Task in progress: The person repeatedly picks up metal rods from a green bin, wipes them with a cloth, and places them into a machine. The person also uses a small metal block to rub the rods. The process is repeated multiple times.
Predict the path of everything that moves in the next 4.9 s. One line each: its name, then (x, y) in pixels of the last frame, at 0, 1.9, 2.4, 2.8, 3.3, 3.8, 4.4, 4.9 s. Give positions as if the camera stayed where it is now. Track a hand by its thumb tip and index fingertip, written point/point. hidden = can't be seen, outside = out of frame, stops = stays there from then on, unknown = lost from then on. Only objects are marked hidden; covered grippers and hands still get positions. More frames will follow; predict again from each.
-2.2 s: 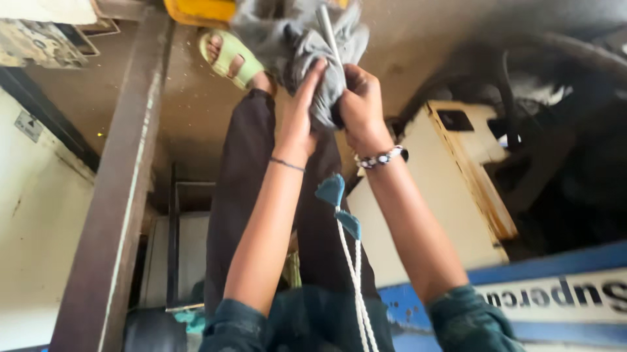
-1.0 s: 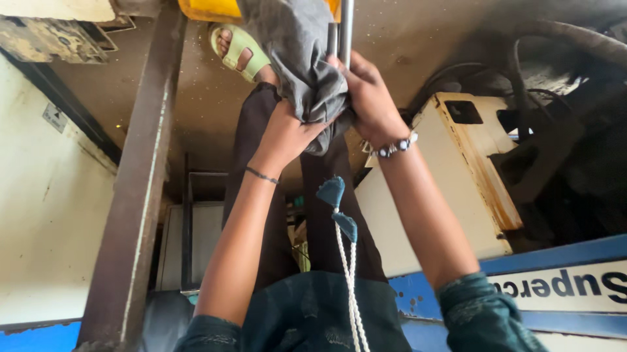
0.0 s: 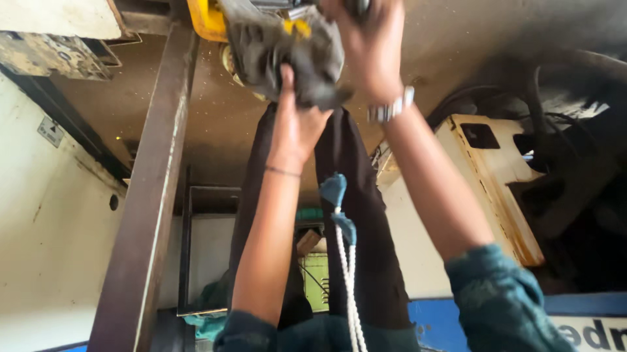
grey cloth: (284, 57) (254, 57) (249, 41) (237, 44) (282, 48) outside stops
bunch of metal rods: (359, 8) hidden hidden hidden (336, 123) (373, 222) outside outside
steel rod: hidden hidden hidden hidden hidden hidden (324, 326) (337, 351)
left hand: (287, 74)/(315, 64) (288, 85)/(282, 78) (263, 68)/(273, 59) (255, 42)/(264, 37) (277, 61)/(289, 51) (301, 101)/(296, 88) (346, 322)/(345, 307) outside/(334, 340)

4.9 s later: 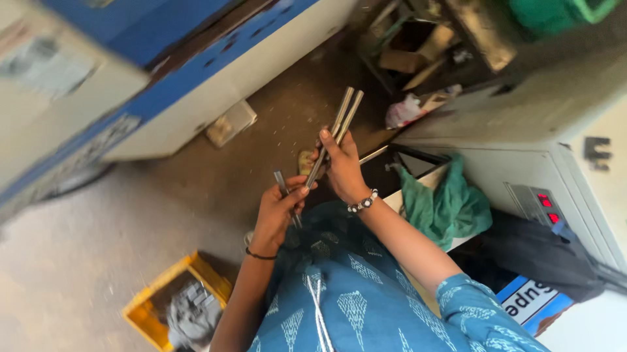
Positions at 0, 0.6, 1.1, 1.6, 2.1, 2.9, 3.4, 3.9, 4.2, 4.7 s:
bunch of metal rods: (336, 132) (452, 111) (511, 52) outside outside hidden hidden hidden hidden hidden
steel rod: (288, 199) (399, 115) (467, 53) (440, 1) (461, 3) (441, 1) outside (386, 32) (373, 34) outside
blue sliding machine door with windows: (157, 24) (157, 24) (157, 24) (157, 24) (157, 24) (157, 24) outside outside outside outside
left hand: (305, 189)/(307, 176) (413, 137)/(414, 122) (469, 72)/(467, 63) outside outside outside outside outside outside outside
right hand: (324, 131)/(326, 129) (439, 115)/(434, 114) (491, 62)/(483, 61) outside (544, 1)/(536, 10) outside outside (393, 7)/(382, 13) outside outside

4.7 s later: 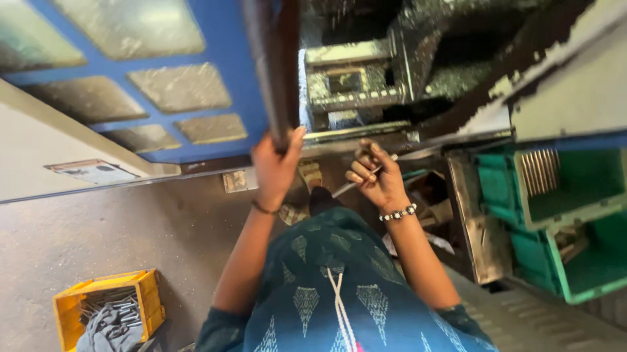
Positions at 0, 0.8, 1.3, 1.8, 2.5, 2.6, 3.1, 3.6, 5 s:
steel rod: (364, 176) (266, 55) (246, 32) (223, 30) (222, 33) (222, 33) (214, 25) (214, 25) hidden
steel rod: hidden (259, 30) (258, 58) (252, 60) (252, 54) (254, 54) (376, 109) (519, 187) (466, 225)
blue sliding machine door with windows: (147, 78) (90, 80) (84, 80) (72, 90) (75, 89) (70, 80) (57, 59) (191, 127) (437, 139)
left hand: (302, 131)/(296, 139) (199, 149)/(200, 160) (196, 151)/(201, 164) (193, 152)/(198, 166) (195, 156)/(200, 167) (195, 154)/(197, 165) (176, 123)/(171, 125) (144, 103)/(156, 123) (393, 132)/(366, 113)
right hand: (377, 145)/(364, 142) (293, 5)/(270, 4) outside/(247, 18) (226, 25)/(241, 21) (225, 63)/(242, 27) (229, 63)/(241, 27) (354, 112)/(358, 86) (477, 189)/(575, 160) (457, 237)/(466, 224)

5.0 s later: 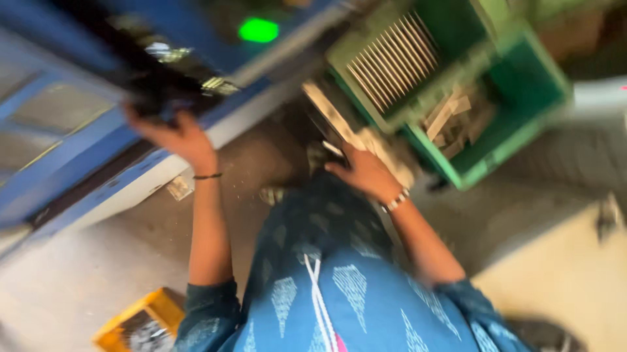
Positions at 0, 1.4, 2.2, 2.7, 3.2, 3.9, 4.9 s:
steel rod: (335, 151) (392, 212) (375, 257) (351, 332) (320, 324) (283, 315) outside
blue sliding machine door with windows: (59, 122) (189, 139) (189, 139) hidden hidden hidden hidden
small metal block: hidden (392, 192) (381, 209) (381, 147) (378, 148) hidden hidden
left hand: (177, 97)/(120, 95) (389, 197)/(400, 188) (375, 204)/(387, 201) (386, 149)/(396, 143) (375, 158)/(399, 141) (352, 222)/(363, 231) (302, 334)/outside
right hand: (326, 168)/(338, 150) (389, 216)/(381, 214) (387, 251)/(380, 240) (343, 342)/(346, 324) (308, 324)/(308, 323) (291, 300)/(281, 304) outside

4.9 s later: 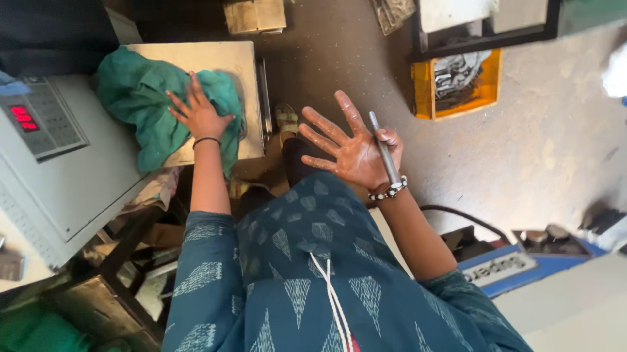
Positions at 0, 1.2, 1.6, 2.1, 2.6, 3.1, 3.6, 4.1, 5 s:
steel rod: (385, 150) (303, 130) (333, 141) (293, 176) (313, 162) (372, 128) (467, 89) (514, 4) outside
green cloth: (165, 103) (250, 121) (226, 125) (199, 144) (161, 121) (217, 117) (217, 117) hidden hidden
left hand: (242, 111)/(187, 51) (201, 80)/(222, 84) (306, 152)/(294, 134) (166, 94)/(137, 77) (186, 99)/(129, 84) (360, 116)/(364, 112) (438, 65)/(439, 62) outside outside
right hand: (383, 132)/(338, 90) (294, 119)/(241, 127) (319, 104)/(295, 98) (284, 165)/(237, 136) (296, 148)/(279, 168) (378, 134)/(371, 129) (480, 102)/(477, 97) outside outside

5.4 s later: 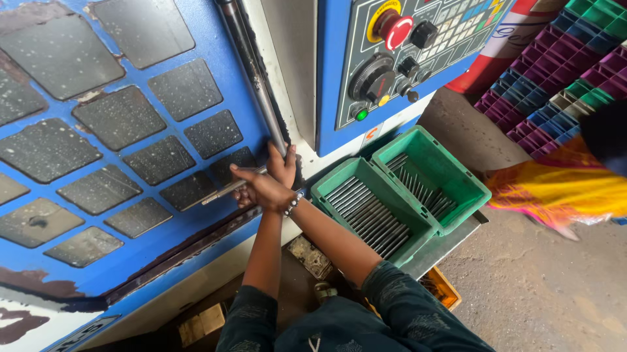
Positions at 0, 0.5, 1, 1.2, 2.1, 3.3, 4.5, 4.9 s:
steel rod: (233, 187) (236, 189) (245, 194) (242, 199) (243, 203) (249, 200) (253, 208) (251, 215)
blue sliding machine door with windows: (122, 137) (122, 136) (132, 129) (129, 132) (125, 137) (124, 141) (123, 173) (125, 178)
left hand: (297, 134)/(284, 133) (300, 131)/(286, 127) (295, 136)/(285, 133) (292, 139)/(281, 134) (289, 143)/(276, 137) (291, 142)/(274, 135) (279, 146)/(266, 142) (280, 148)/(268, 144)
right hand: (220, 157)/(217, 174) (215, 167)/(221, 179) (227, 175)/(228, 185) (220, 182)/(228, 189) (219, 190)/(235, 204) (218, 191)/(232, 204) (230, 203)/(246, 213) (223, 207)/(236, 220)

